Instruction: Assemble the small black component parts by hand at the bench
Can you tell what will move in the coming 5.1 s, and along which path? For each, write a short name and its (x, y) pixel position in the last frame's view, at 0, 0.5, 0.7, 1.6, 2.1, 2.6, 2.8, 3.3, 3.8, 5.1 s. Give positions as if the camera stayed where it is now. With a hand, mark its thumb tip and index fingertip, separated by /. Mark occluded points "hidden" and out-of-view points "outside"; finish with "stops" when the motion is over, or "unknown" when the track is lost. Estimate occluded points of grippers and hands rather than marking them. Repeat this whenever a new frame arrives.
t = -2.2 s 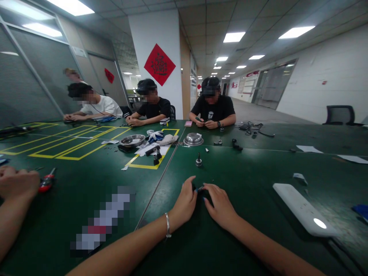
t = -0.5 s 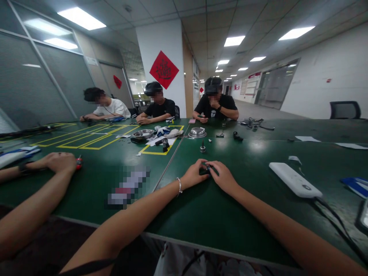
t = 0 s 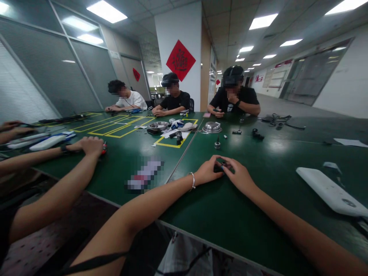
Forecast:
small black plastic component: (220, 165) (219, 166) (218, 165) (170, 141) stops
small black plastic component: (180, 136) (180, 136) (180, 136) (180, 136) hidden hidden hidden hidden (219, 167) (217, 169)
left hand: (223, 175)/(223, 158) (224, 171)/(228, 163) (221, 170)/(226, 165) (170, 141)/(170, 133) (183, 139)/(182, 138) (193, 143)/(192, 143) (193, 144)/(191, 143) (200, 150)/(200, 149) (220, 170)/(219, 161) (221, 175)/(219, 155)
right hand: (224, 168)/(220, 160) (232, 162)/(232, 157) (235, 161)/(232, 158) (233, 161)/(227, 160) (233, 162)/(228, 162) (233, 164)/(228, 164) (233, 165)/(227, 165) (232, 166)/(227, 166) (228, 168)/(225, 164) (227, 164)/(223, 160)

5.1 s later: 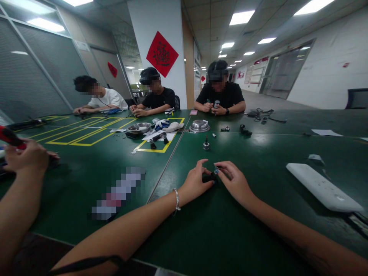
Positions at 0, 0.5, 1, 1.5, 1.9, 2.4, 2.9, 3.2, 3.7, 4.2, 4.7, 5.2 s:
small black plastic component: (208, 176) (208, 176) (208, 175) (189, 159) (165, 139) (163, 141) (161, 144) stops
small black plastic component: (166, 140) (166, 140) (166, 140) (166, 140) hidden hidden hidden hidden (181, 142) (182, 151) (208, 169) (203, 168)
left hand: (212, 183)/(208, 160) (212, 182)/(211, 161) (212, 181)/(214, 158) (187, 164)/(192, 158) (165, 146)/(165, 140) (173, 136)/(169, 131) (176, 137)/(177, 139) (177, 139)/(177, 139) (181, 144)/(179, 142) (181, 155)/(181, 153) (207, 174)/(206, 160) (205, 167)/(203, 163)
right hand: (219, 172)/(214, 166) (216, 175)/(211, 170) (216, 174)/(210, 173) (224, 165)/(224, 156) (223, 167)/(221, 157) (222, 167)/(219, 156) (221, 168)/(219, 157) (220, 169)/(217, 159) (219, 171)/(215, 162) (219, 173)/(215, 163) (217, 175)/(212, 161) (215, 178)/(210, 165)

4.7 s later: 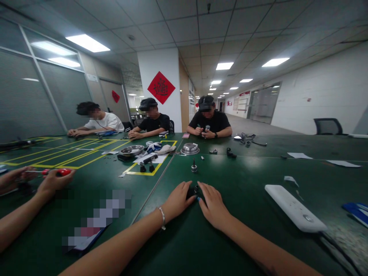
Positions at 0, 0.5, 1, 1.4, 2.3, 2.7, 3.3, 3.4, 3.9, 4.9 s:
small black plastic component: (193, 192) (187, 190) (186, 192) (186, 188) (189, 188) (191, 196) (191, 197) (191, 197) (195, 197) (148, 166)
left hand: (193, 197)/(193, 183) (191, 190)/(190, 186) (190, 199)/(189, 187) (189, 191)/(189, 188) (192, 191)/(194, 187) (196, 201)/(199, 195) (198, 206)/(199, 185) (198, 206)/(199, 185) (196, 205)/(203, 194) (150, 168)/(146, 154)
right hand: (201, 198)/(197, 183) (200, 202)/(196, 188) (203, 201)/(196, 195) (203, 200)/(197, 197) (206, 190)/(206, 181) (202, 195)/(198, 192) (200, 199)/(194, 194) (200, 199)/(194, 194) (203, 191)/(209, 178) (207, 188)/(203, 184)

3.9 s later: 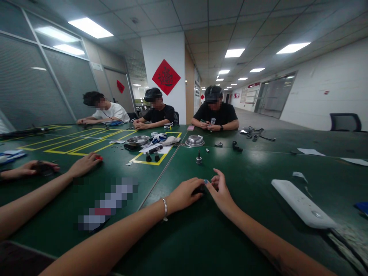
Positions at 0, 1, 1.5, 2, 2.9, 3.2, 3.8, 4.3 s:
small black plastic component: (148, 157) hidden hidden hidden (159, 168) (185, 179) (198, 188) (192, 189)
small black plastic component: (200, 188) (152, 157) hidden hidden hidden hidden hidden hidden
left hand: (200, 195)/(208, 185) (155, 158)/(150, 144) unknown
right hand: (207, 182)/(213, 170) (211, 179)/(207, 176) (208, 180)/(203, 178) (208, 180)/(203, 180) (205, 186)/(199, 184) (205, 189)/(199, 182) (206, 191)/(197, 182) (208, 186)/(202, 179)

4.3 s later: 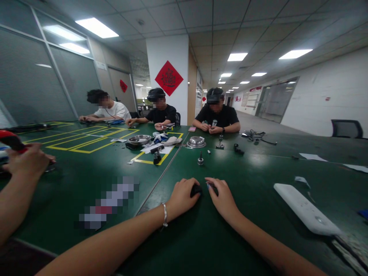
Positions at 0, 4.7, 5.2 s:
right hand: (211, 187)/(205, 180) (207, 195)/(200, 191) (206, 193)/(199, 189)

